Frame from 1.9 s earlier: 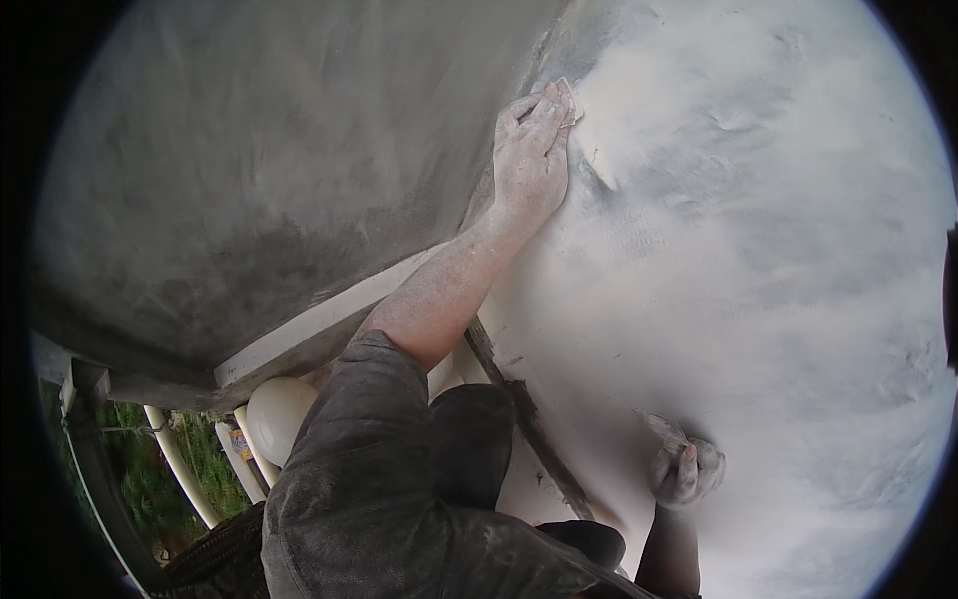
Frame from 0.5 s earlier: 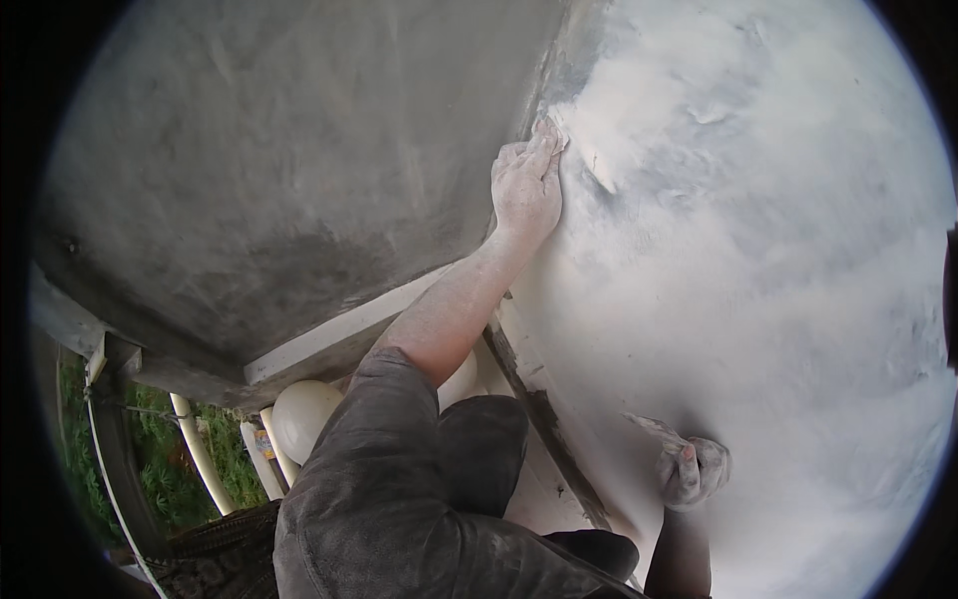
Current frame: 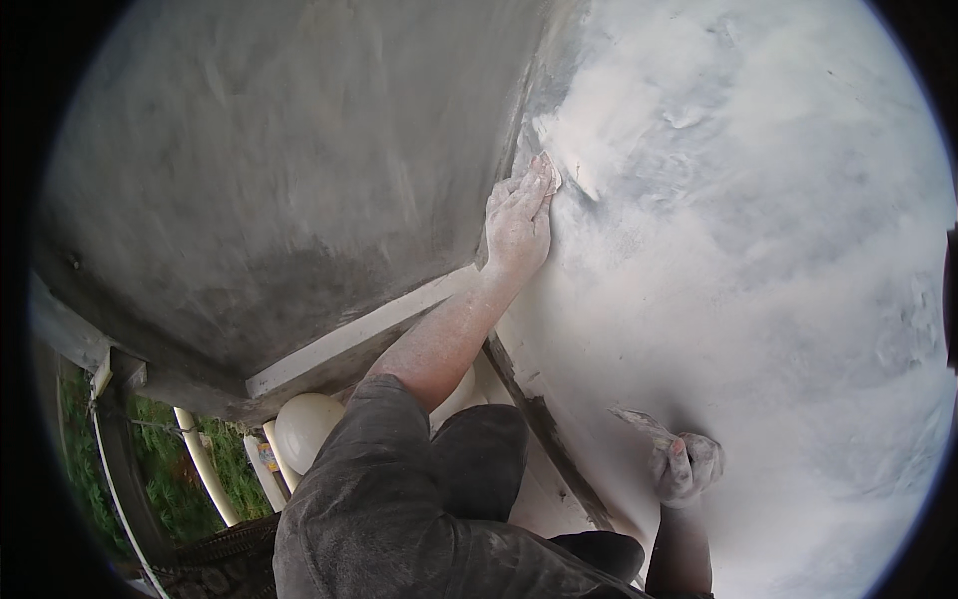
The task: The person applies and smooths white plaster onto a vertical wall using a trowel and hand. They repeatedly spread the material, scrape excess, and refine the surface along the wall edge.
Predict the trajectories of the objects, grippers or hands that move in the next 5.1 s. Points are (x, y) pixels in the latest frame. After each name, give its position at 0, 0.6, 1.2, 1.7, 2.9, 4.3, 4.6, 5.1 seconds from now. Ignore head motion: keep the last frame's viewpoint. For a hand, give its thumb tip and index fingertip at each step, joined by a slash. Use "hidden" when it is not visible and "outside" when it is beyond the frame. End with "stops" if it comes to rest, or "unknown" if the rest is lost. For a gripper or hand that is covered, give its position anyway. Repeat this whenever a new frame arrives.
metal putty knife with grey and yellow handle: (654, 430) (651, 436) (649, 437) (647, 426) (727, 452) (715, 443) (703, 441) (704, 465)
folded piece of sandpaper: (551, 174) (566, 168) (564, 164) (583, 133) (596, 56) (593, 235) (596, 314) (595, 286)
left hand: (554, 154)/(554, 130) (564, 152)/(567, 130) (562, 156)/(562, 136) (576, 187)/(575, 160) (591, 122)/(588, 88) (581, 251)/(576, 214) (590, 321)/(585, 285) (589, 276)/(567, 235)
right hand: (670, 438)/(679, 437) (665, 436)/(675, 439) (671, 439)/(670, 439) (668, 432)/(670, 430) (709, 460)/(742, 459) (706, 453)/(731, 457) (698, 449)/(721, 455) (690, 466)/(718, 472)

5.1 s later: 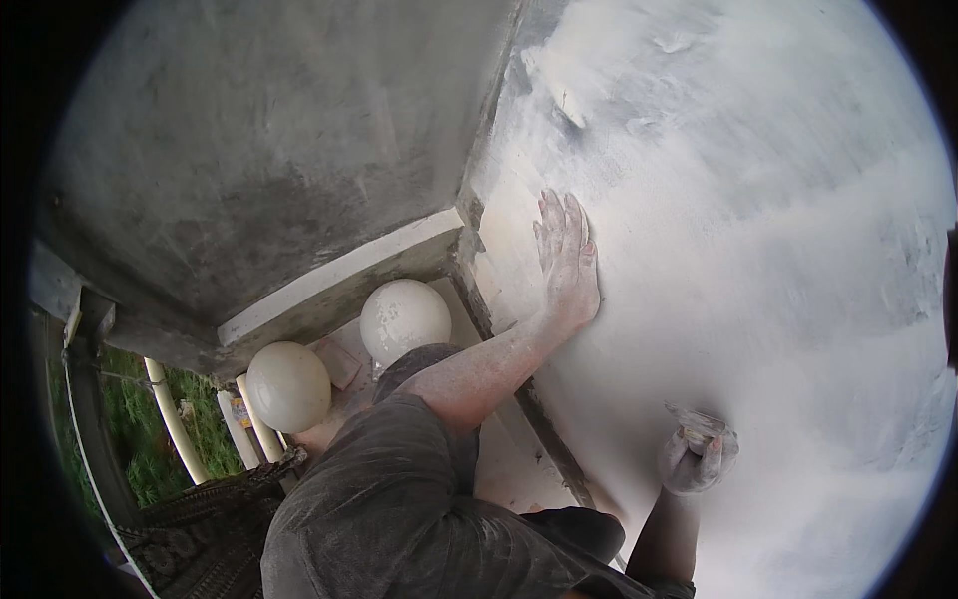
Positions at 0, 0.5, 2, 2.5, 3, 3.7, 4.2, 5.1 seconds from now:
metal putty knife with grey and yellow handle: (699, 428) (696, 428) (573, 310) (576, 311) (640, 420) (556, 411) (529, 392) (627, 409)
folded piece of sandpaper: (585, 228) hidden (510, 293) (500, 301) (488, 301) (500, 430) (500, 366) (486, 278)
left hand: (579, 215)/(558, 173) (558, 209)/(539, 176) (505, 280)/(501, 261) (492, 283)/(490, 277) (476, 286)/(471, 294) (521, 427)/(522, 399) (496, 353)/(494, 348) (488, 279)/(474, 272)
right hand: (682, 429)/(715, 435) (683, 429)/(716, 435) (519, 326)/(543, 306) (526, 329)/(558, 311) (549, 387)/(577, 351) (527, 420)/(539, 404) (524, 418)/(545, 385) (594, 438)/(621, 413)

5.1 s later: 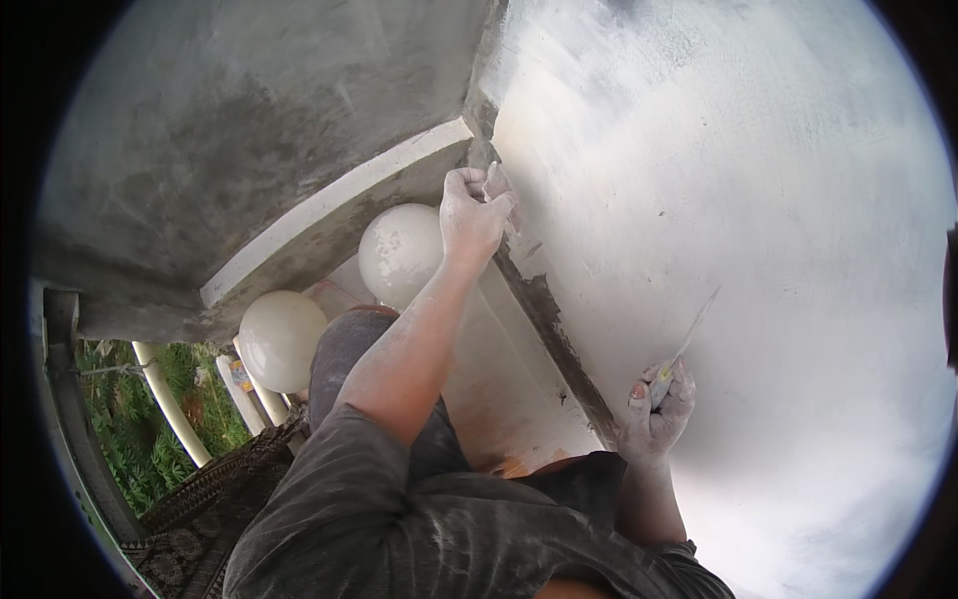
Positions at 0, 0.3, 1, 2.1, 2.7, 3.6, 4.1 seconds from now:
metal putty knife with grey and yellow handle: (677, 355) (851, 466) (871, 456) (844, 415) (781, 268) (692, 223) (698, 229)
folded piece of sandpaper: (501, 195) (522, 164) (599, 105) hidden hidden hidden hidden
left hand: (505, 196)/(487, 189) (526, 167)/(519, 162) (609, 121)/(573, 76) (551, 106)/(521, 78) (580, 95)/(557, 53) (563, 89)/(534, 61) (559, 135)/(538, 104)
right hand: (637, 389)/(670, 360) (791, 425)/(844, 449) (831, 398)/(869, 429) (806, 388)/(844, 413) (776, 332)/(810, 312) (717, 278)/(735, 256) (720, 281)/(737, 259)

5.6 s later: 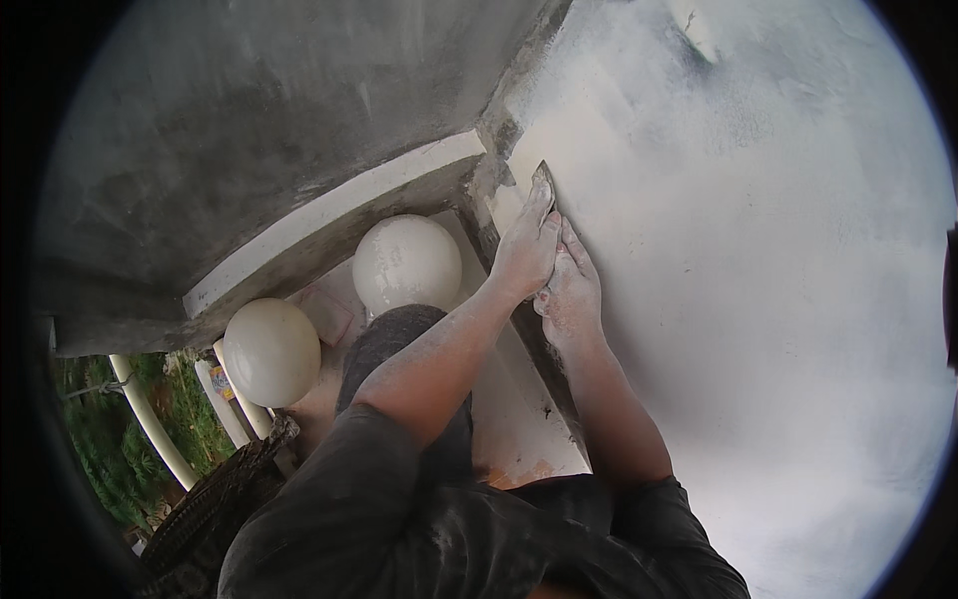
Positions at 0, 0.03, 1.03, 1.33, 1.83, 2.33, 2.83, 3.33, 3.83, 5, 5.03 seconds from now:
metal putty knife with grey and yellow handle: (548, 192) (548, 191) (548, 173) (543, 176) (541, 159) (549, 174) (556, 203) (550, 212) (590, 135) (601, 110) (583, 123)
left hand: (547, 210)/(541, 185) (546, 209)/(541, 186) (537, 207)/(543, 183) (542, 205)/(547, 181) (539, 204)/(544, 176) (543, 211)/(547, 176) (543, 216)/(543, 193) (538, 202)/(536, 180) (594, 186)/(579, 149) (609, 204)/(585, 161) (608, 205)/(585, 163)
right hand: (554, 240)/(552, 218) (553, 241)/(553, 218) (537, 239)/(541, 211) (542, 243)/(548, 212) (552, 213)/(546, 187) (543, 239)/(546, 211) (558, 215)/(556, 193) (559, 250)/(564, 222) (568, 101)/(586, 110) (543, 66)/(581, 71) (543, 68)/(579, 71)

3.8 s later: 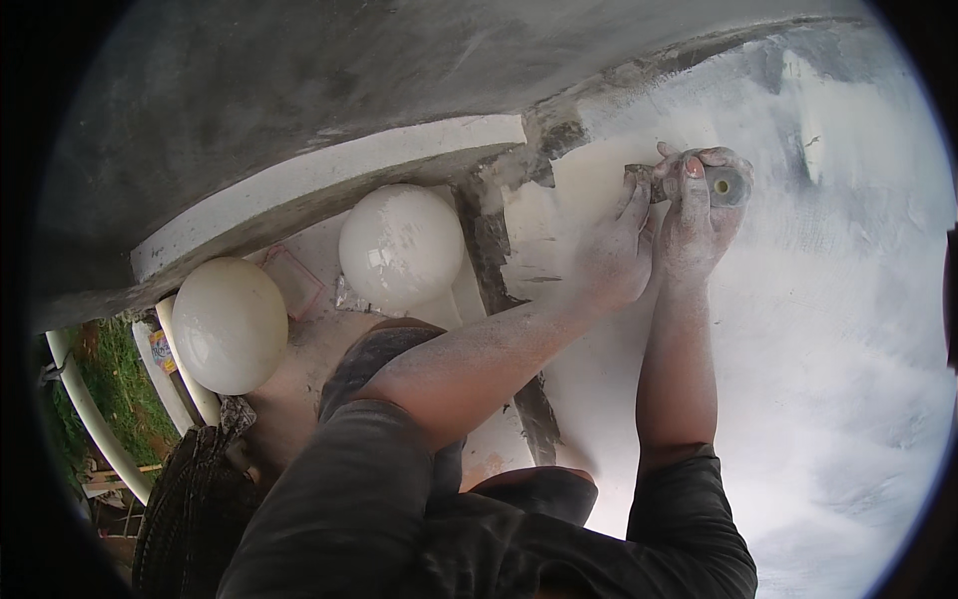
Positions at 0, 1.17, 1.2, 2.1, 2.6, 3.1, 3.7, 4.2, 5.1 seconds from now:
metal putty knife with grey and yellow handle: (674, 183) (686, 162) (661, 164) (645, 153) (630, 157) (634, 160) (631, 159) (642, 150) (626, 151)
left hand: (648, 223)/(640, 181) (648, 239)/(636, 191) (646, 239)/(633, 191) (640, 234)/(625, 180) (624, 238)/(613, 193) (621, 245)/(615, 214) (616, 235)/(603, 194) (613, 218)/(617, 200) (610, 237)/(596, 205)
right hand: (692, 160)/(692, 167) (667, 106)/(692, 124) (664, 106)/(690, 123) (636, 99)/(650, 128) (620, 122)/(642, 134) (594, 135)/(622, 142) (602, 119)/(624, 129) (584, 125)/(610, 129) (577, 126)/(594, 127)

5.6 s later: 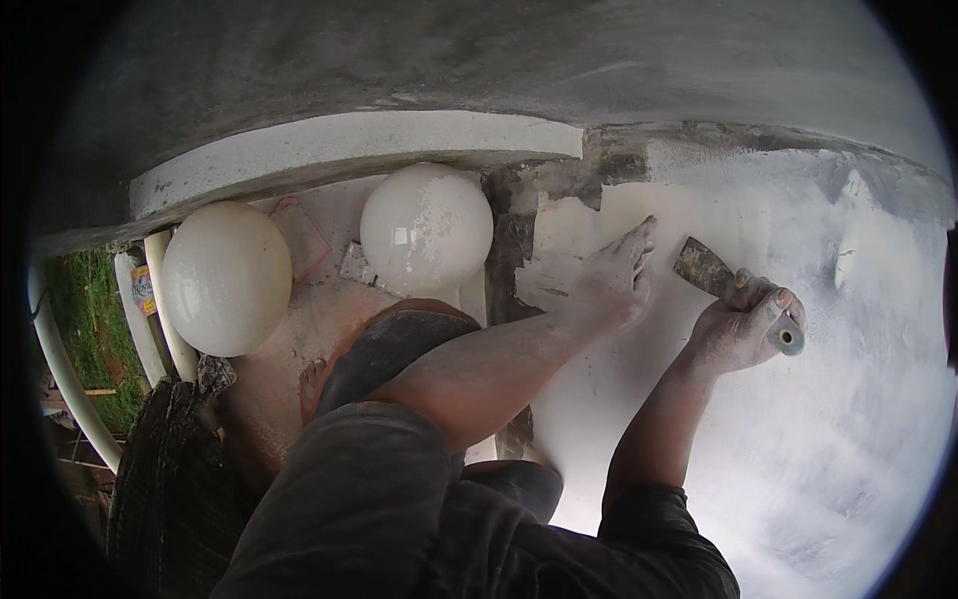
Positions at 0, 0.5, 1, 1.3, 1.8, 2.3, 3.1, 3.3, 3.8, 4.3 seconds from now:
metal putty knife with grey and yellow handle: (728, 286) (732, 485) (693, 498) (702, 500) (707, 503) (712, 503) (712, 501) (705, 495) stops
folded piece of sandpaper: (642, 258) (584, 200) (586, 197) (591, 186) (651, 285) (664, 282) (601, 216) (619, 213) (662, 174) (606, 178)
left hand: (639, 267)/(641, 226) (596, 204)/(585, 190) (594, 183)/(591, 162) (610, 166)/(595, 130) (702, 284)/(731, 212) (742, 266)/(751, 218) (605, 238)/(598, 197) (618, 223)/(628, 187) (658, 185)/(648, 154) (613, 166)/(609, 160)
right hand: (788, 291)/(776, 299) (771, 511)/(783, 499) (728, 531)/(740, 516) (734, 529)/(751, 520) (726, 520)/(740, 510) (736, 510)/(743, 500) (742, 502)/(744, 492) (735, 497)/(739, 485) stops

